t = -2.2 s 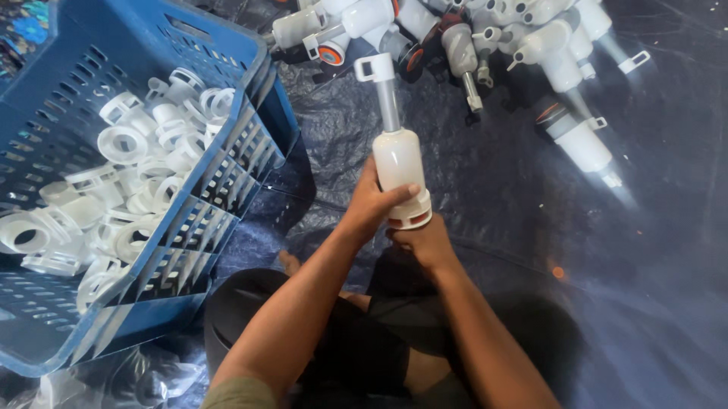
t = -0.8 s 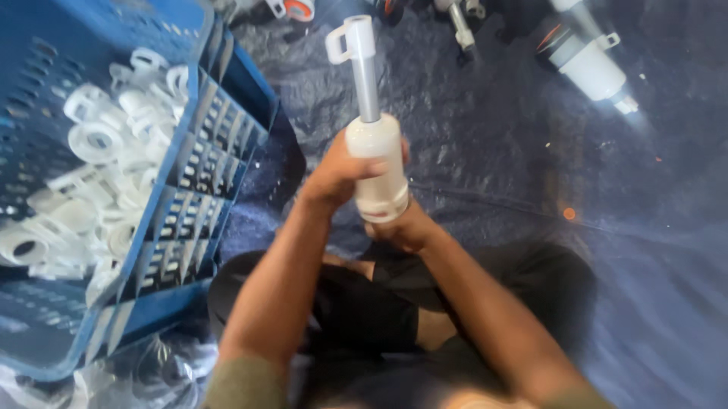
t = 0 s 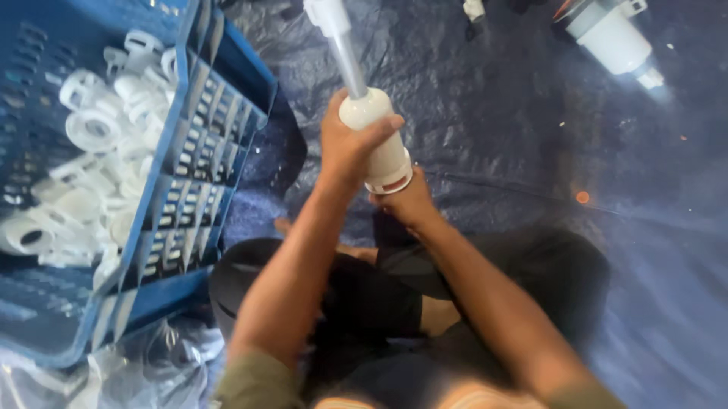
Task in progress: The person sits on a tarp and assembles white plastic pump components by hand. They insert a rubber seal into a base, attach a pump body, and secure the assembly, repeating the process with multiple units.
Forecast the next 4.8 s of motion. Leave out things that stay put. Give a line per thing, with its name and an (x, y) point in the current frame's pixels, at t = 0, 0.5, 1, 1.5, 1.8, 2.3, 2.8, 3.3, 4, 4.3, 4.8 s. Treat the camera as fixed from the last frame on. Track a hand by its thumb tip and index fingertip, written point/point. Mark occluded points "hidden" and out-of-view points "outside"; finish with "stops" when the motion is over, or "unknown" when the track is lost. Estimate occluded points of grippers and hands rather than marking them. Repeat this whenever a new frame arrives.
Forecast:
white pump assembly with slotted base: (374, 131) (393, 138) (384, 122) (385, 128) (382, 138) (390, 137) (401, 156) (393, 137) (396, 140) (384, 126) (411, 112)
left hand: (399, 125)/(375, 88) (395, 131)/(399, 100) (405, 109)/(367, 79) (395, 109)/(382, 78) (402, 109)/(370, 91) (408, 127)/(385, 98) (398, 150)/(411, 115) (389, 123)/(390, 94) (399, 148)/(398, 98) (386, 121)/(392, 93) (350, 163)/(335, 147)
right hand: (372, 191)/(378, 175) (397, 212)/(375, 205) (385, 175)/(395, 163) (380, 196)/(381, 179) (376, 197)/(379, 182) (381, 206)/(380, 189) (388, 237)/(372, 222) (380, 215)/(373, 206) (378, 206)/(379, 189) (384, 203)/(372, 194) (404, 176)/(408, 160)

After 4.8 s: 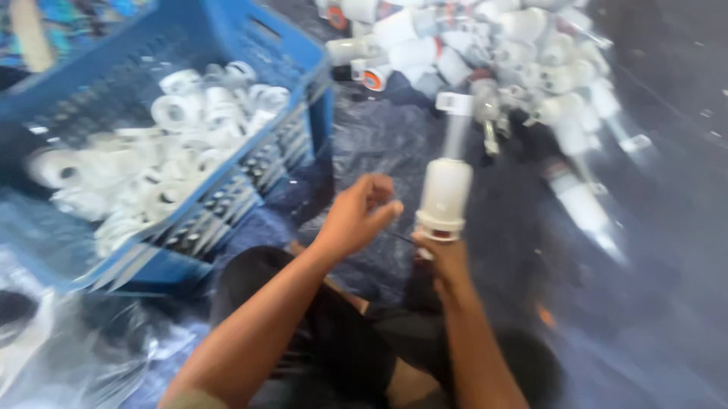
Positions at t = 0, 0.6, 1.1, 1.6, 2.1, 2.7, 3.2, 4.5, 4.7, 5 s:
white pump assembly with slotted base: (445, 193) (457, 201) (466, 208) (466, 207) (464, 242) (431, 200) (424, 196) (424, 208) (432, 232) (430, 235)
black rubber seal ring: hidden hidden hidden (6, 296) (409, 252) (425, 209) (423, 204) (424, 207) (431, 225) (427, 232)
left hand: (393, 215)/(383, 197) outside (30, 280)/(37, 279) outside (394, 237)/(397, 247) (419, 199)/(415, 192) (412, 200)/(405, 188) (412, 197)/(416, 196) (415, 203)/(421, 203) (417, 204)/(418, 206)
right hand: (420, 242)/(427, 231) (440, 222)/(446, 221) (456, 228)/(463, 226) (471, 239)/(478, 235) (457, 251)/(483, 235) (432, 228)/(441, 196) (437, 215)/(438, 206) (443, 222)/(435, 200) (443, 238)/(446, 203) (436, 243)/(436, 210)

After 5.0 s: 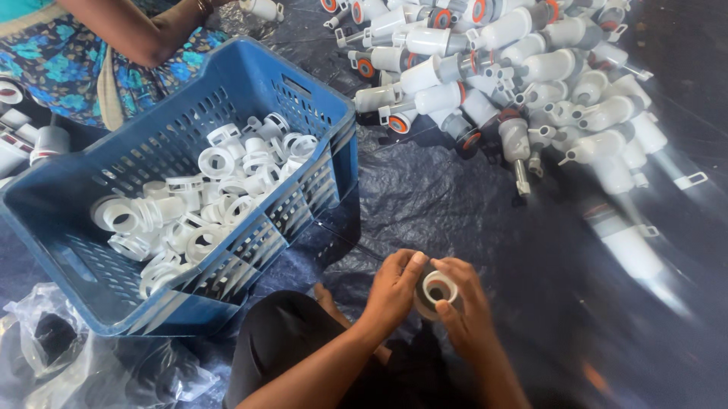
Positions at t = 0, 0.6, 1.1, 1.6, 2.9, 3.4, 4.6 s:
white pump assembly with slotted base: (437, 289) (486, 273) (472, 275) (461, 277) (457, 276) (452, 283) (446, 291)
black rubber seal ring: (433, 285) hidden hidden hidden hidden (450, 282) (445, 288)
left hand: (421, 256)/(425, 259) (470, 268)/(479, 251) (455, 267)/(462, 255) (442, 268)/(451, 256) (436, 285)/(449, 253) (436, 271)/(440, 254) (434, 285)/(447, 263)
right hand: (442, 296)/(442, 263) (479, 279)/(487, 244) (456, 287)/(466, 250) (450, 294)/(463, 254) (470, 282)/(456, 250) (467, 278)/(458, 265) (465, 289)/(451, 271)

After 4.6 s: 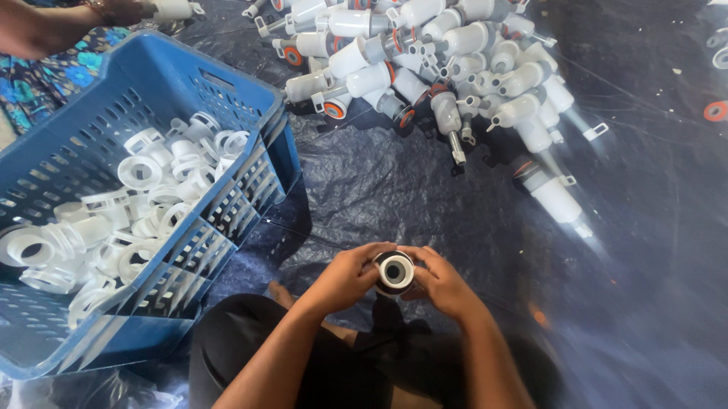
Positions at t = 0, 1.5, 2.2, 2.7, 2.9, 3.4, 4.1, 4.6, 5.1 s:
white pump assembly with slotted base: (395, 273) (399, 273) (400, 260) (404, 264) (405, 255) (355, 228) outside hidden hidden
black rubber seal ring: (394, 270) (396, 265) (398, 253) (403, 257) (404, 249) outside outside hidden hidden
left hand: (381, 270)/(392, 245) (384, 263)/(393, 244) (383, 258)/(390, 234) (390, 261)/(394, 239) (386, 262)/(392, 235) (357, 274)/(353, 224) outside outside outside
right hand: (412, 268)/(399, 253) (410, 255)/(409, 253) (414, 248)/(411, 236) (421, 247)/(412, 240) (427, 244)/(417, 237) (402, 269)/(406, 235) (390, 269)/(389, 250) (400, 255)/(401, 241) (417, 268)/(416, 254)

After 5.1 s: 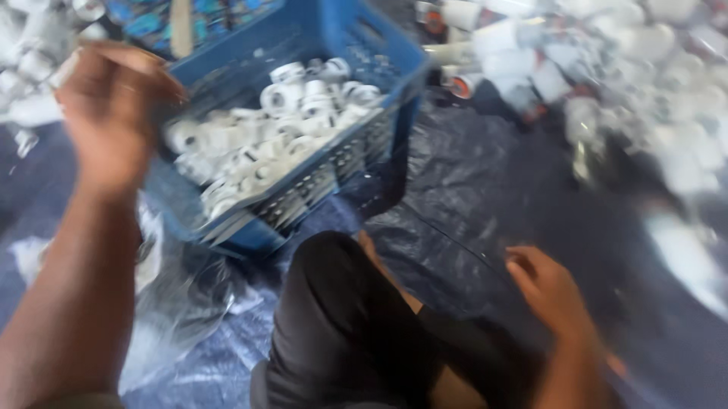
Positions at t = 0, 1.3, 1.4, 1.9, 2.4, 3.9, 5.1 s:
white pump body with orange seal: hidden (534, 190) (541, 227) (509, 235) (499, 220) (473, 218) (482, 230)
left hand: (144, 64)/(154, 75) (462, 195)/(472, 189) (471, 224)/(477, 213) (488, 258)/(484, 225) (490, 246)/(486, 232) (180, 107)/(167, 89) (484, 269)/(482, 245)
right hand: (513, 266)/(514, 251) (575, 253)/(600, 231) (566, 260)/(594, 231) (510, 262)/(542, 247) (483, 263)/(510, 231) (470, 266)/(474, 248) (496, 248)/(498, 235)

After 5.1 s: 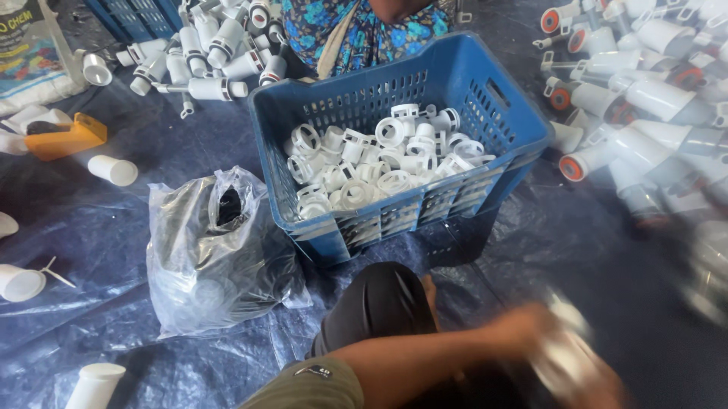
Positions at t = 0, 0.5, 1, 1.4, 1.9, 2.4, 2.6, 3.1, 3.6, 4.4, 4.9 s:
white pump body with orange seal: (566, 318) (565, 322) (564, 319) (565, 316) (563, 299) (571, 317) (571, 316) (570, 317) (576, 313) (578, 311) (570, 280)
white slotted plastic base: (563, 361) (563, 368) (565, 369) (556, 362) (563, 353) (559, 369) (556, 369) (559, 368) (571, 349) (570, 370) (574, 378)
left hand: (556, 360)/(561, 334) (551, 356)/(562, 340) (561, 351)/(562, 342) (560, 345)/(559, 334) (563, 339)/(564, 323) (565, 359)/(569, 336) (565, 358)/(570, 339) (569, 356)/(568, 337) (563, 330)/(564, 322) (565, 354)/(570, 336) (543, 270)/(541, 268)
right hand: (573, 347)/(580, 335) (582, 359)/(585, 345) (586, 374)/(586, 353) (575, 365)/(583, 353) (585, 360)/(583, 350) (581, 366)/(587, 353) (577, 363)/(583, 349) (581, 361)/(583, 349) (579, 361)/(588, 345) (576, 359)/(588, 347) (565, 384)/(592, 341)

